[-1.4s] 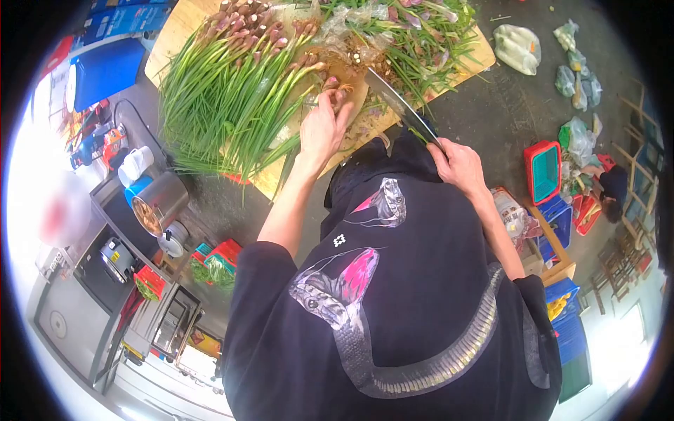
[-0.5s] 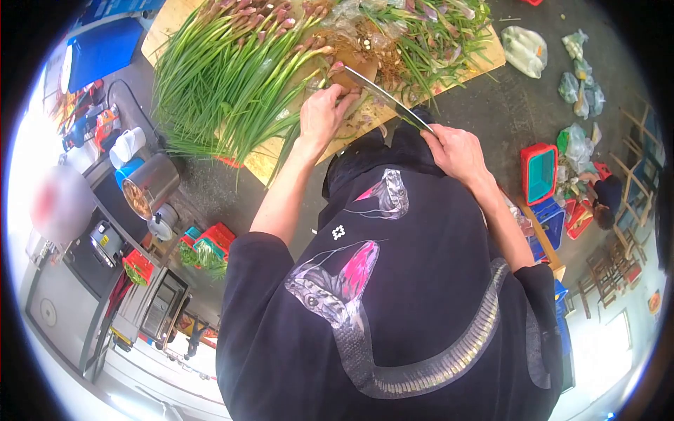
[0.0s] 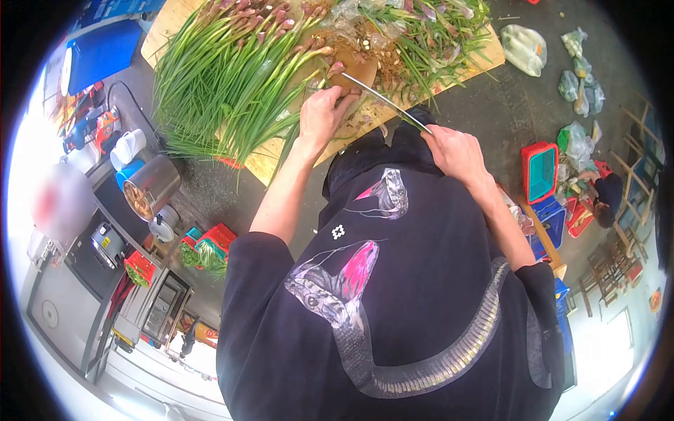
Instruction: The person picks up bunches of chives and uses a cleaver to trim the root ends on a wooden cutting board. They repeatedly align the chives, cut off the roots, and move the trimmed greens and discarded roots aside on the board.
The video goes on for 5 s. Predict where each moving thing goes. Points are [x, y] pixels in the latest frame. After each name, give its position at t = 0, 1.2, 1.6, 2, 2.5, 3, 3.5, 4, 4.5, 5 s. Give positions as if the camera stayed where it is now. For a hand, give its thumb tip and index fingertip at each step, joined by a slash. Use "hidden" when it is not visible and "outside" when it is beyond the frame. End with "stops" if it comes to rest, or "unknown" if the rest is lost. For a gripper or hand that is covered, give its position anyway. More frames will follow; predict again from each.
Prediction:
steel cleaver: [385, 102] [391, 110] [416, 84] [400, 104] [420, 94] [416, 99] [422, 99] [412, 99] [385, 99] [381, 103]
bunch of purple-bulbed chives: [295, 126] [296, 128] [291, 136] [283, 130] [273, 117] [278, 114] [284, 120] stops
left hand: [355, 99]/[347, 96] [353, 102]/[347, 96] [349, 116]/[344, 108] [337, 118]/[332, 110] [314, 84]/[310, 72] [316, 62]/[314, 52] [245, 62]/[241, 52] [349, 102]/[343, 94] [351, 102]/[347, 96] [355, 101]/[348, 94]
right hand: [425, 136]/[430, 135] [428, 139]/[439, 142] [441, 127]/[447, 132] [434, 140]/[438, 140] [447, 137]/[450, 137] [446, 145]/[449, 145] [449, 143]/[451, 143] [440, 142]/[443, 142] [423, 133]/[432, 135] [421, 135]/[426, 132]

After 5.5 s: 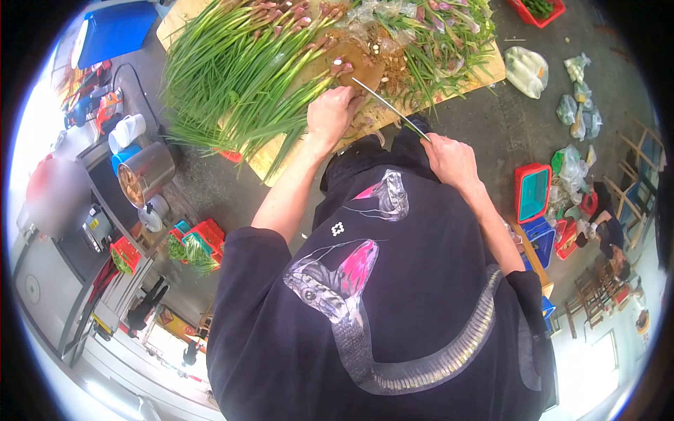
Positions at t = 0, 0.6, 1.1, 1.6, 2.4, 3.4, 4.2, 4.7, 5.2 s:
steel cleaver: [391, 108] [384, 104] [409, 80] [407, 94] [400, 106] [396, 107] [389, 106] [389, 108] [391, 103]
bunch of purple-bulbed chives: [293, 116] [290, 117] [280, 121] [276, 114] [292, 115] [286, 117] stops
left hand: [361, 99]/[354, 97] [360, 101]/[355, 95] [345, 99]/[340, 86] [312, 81]/[307, 69] [299, 56]/[297, 41] [354, 98]/[351, 90] [357, 95]/[348, 92] [355, 97]/[347, 92] [352, 99]/[351, 91]
right hand: [424, 143]/[430, 143] [417, 138]/[424, 138] [435, 123]/[439, 125] [430, 136]/[433, 137] [429, 144]/[432, 144] [426, 144]/[430, 145] [417, 143]/[422, 142] [418, 144]/[424, 145] [420, 138]/[428, 143]

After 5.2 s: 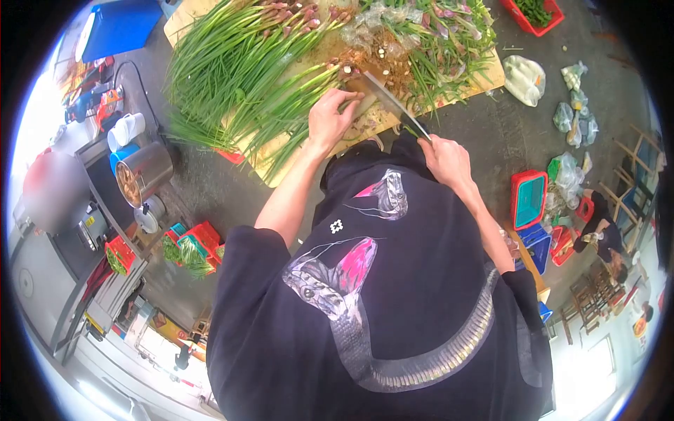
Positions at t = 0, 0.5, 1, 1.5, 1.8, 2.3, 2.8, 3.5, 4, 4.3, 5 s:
steel cleaver: [395, 105] [410, 101] [415, 103] [417, 104] [417, 105] [413, 106] [397, 104] [392, 109] [390, 105] [391, 105] [417, 95]
bunch of purple-bulbed chives: [289, 114] [284, 111] [283, 111] [285, 110] [285, 110] [295, 116] [295, 118] [296, 116] [295, 119] [293, 117] [277, 123]
left hand: [357, 100]/[356, 93] [337, 94]/[337, 83] [337, 70]/[334, 60] [332, 69]/[334, 50] [329, 66]/[325, 47] [367, 97]/[359, 90] [367, 94]/[358, 92] [368, 93]/[360, 92] [367, 94]/[359, 95] [363, 98]/[356, 89] [331, 93]/[332, 83]
right hand: [422, 140]/[430, 145] [429, 140]/[433, 145] [434, 144]/[437, 148] [434, 146]/[437, 149] [435, 146]/[439, 151] [435, 149]/[438, 153] [423, 144]/[430, 150] [423, 147]/[428, 149] [419, 147]/[429, 152] [422, 142]/[431, 147] [435, 139]/[439, 144]

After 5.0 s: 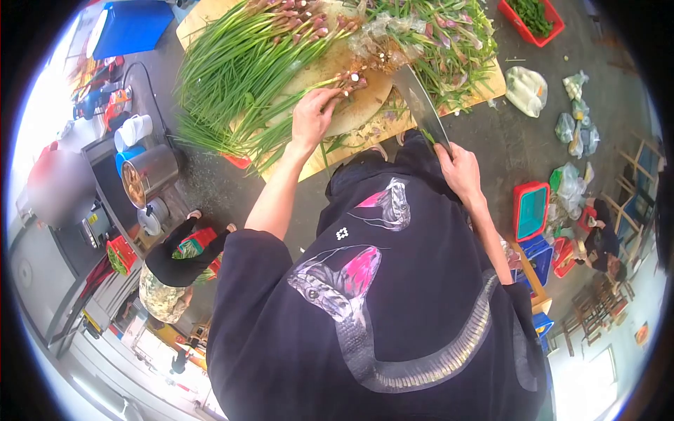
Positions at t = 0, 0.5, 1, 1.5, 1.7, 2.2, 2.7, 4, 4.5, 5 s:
steel cleaver: [420, 103] [420, 111] [416, 113] [410, 114] [403, 115] [401, 115] [401, 114] [420, 75] [358, 100] [403, 67]
bunch of purple-bulbed chives: [286, 124] [298, 130] [298, 130] [297, 127] [297, 128] [297, 128] [297, 130] [295, 127] [282, 129] [218, 134]
left hand: [338, 100]/[339, 90] [330, 81]/[328, 69] [315, 67]/[317, 53] [368, 105]/[361, 104] [368, 104]/[360, 105] [368, 104]/[360, 105] [369, 104]/[362, 103] [318, 121]/[305, 99] [291, 124]/[286, 110] [225, 105]/[225, 100]
right hand: [438, 145]/[441, 151] [438, 154]/[439, 157] [436, 155]/[439, 159] [433, 153]/[438, 157] [428, 154]/[434, 158] [427, 152]/[433, 156] [425, 152]/[434, 156] [452, 113]/[456, 116] [392, 114]/[399, 118] [428, 101]/[433, 107]

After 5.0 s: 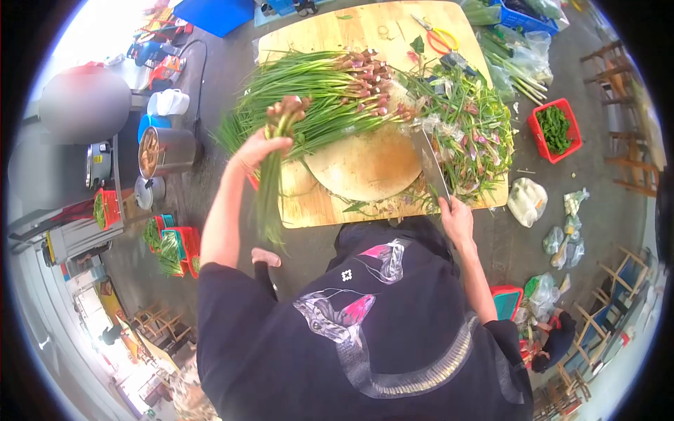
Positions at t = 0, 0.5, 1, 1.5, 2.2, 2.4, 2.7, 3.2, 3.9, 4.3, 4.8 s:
steel cleaver: [434, 165] [430, 166] [429, 168] [437, 181] [444, 179] [446, 186] [450, 191] [445, 187] [440, 177] [426, 175] [373, 145]
bunch of purple-bulbed chives: [274, 160] [311, 82] [310, 81] hidden hidden hidden hidden hidden hidden hidden hidden
small bunch of purple-bulbed chives: hidden hidden hidden [338, 152] [329, 161] [329, 161] [329, 161] [329, 161] [335, 170] stops
left hand: [292, 140]/[290, 133] [341, 92]/[335, 56] [340, 87]/[332, 61] [370, 141]/[371, 125] [359, 130]/[356, 114] [354, 125]/[355, 112] [346, 138]/[350, 125] [352, 121]/[351, 104] [357, 179]/[361, 167] [358, 187]/[346, 182] [365, 180]/[351, 178]
right hand: [443, 199]/[445, 204] [437, 203]/[439, 204] [435, 204]/[439, 209] [441, 221]/[442, 222] [454, 219]/[456, 219] [455, 226]/[457, 225] [456, 232]/[457, 233] [455, 228]/[456, 227] [458, 212]/[459, 212] [450, 206]/[450, 203] [403, 173]/[401, 169]

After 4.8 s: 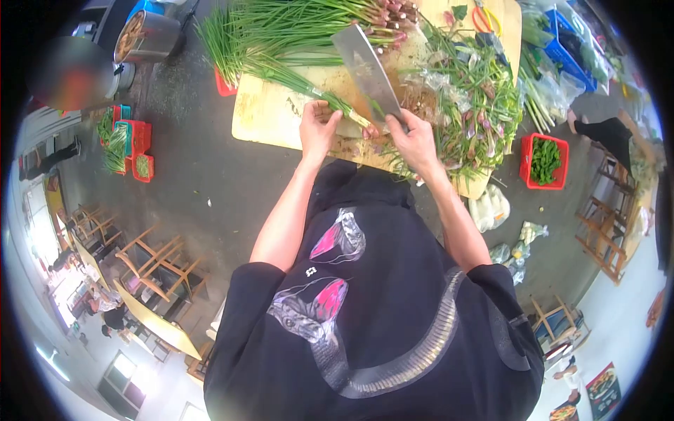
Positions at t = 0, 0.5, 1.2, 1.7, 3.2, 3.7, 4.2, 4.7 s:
steel cleaver: [368, 72] [367, 73] [346, 82] [338, 79] [298, 58] [291, 64] [285, 53] [400, 90]
small bunch of purple-bulbed chives: [314, 91] [310, 91] [313, 92] [311, 92] [301, 84] [297, 86] [298, 86] [304, 86]
left hand: [340, 109]/[325, 102] [339, 108]/[327, 109] [338, 109]/[330, 109] [338, 110]/[330, 110] [323, 99]/[313, 101] [322, 100]/[316, 103] [321, 104]/[315, 104] [309, 98]/[306, 101]
right hand: [389, 115]/[388, 111] [382, 115]/[380, 113] [371, 120]/[368, 118] [363, 117]/[362, 116] [327, 84]/[330, 83] [319, 87]/[329, 90] [302, 72]/[309, 74] [413, 138]/[414, 139]

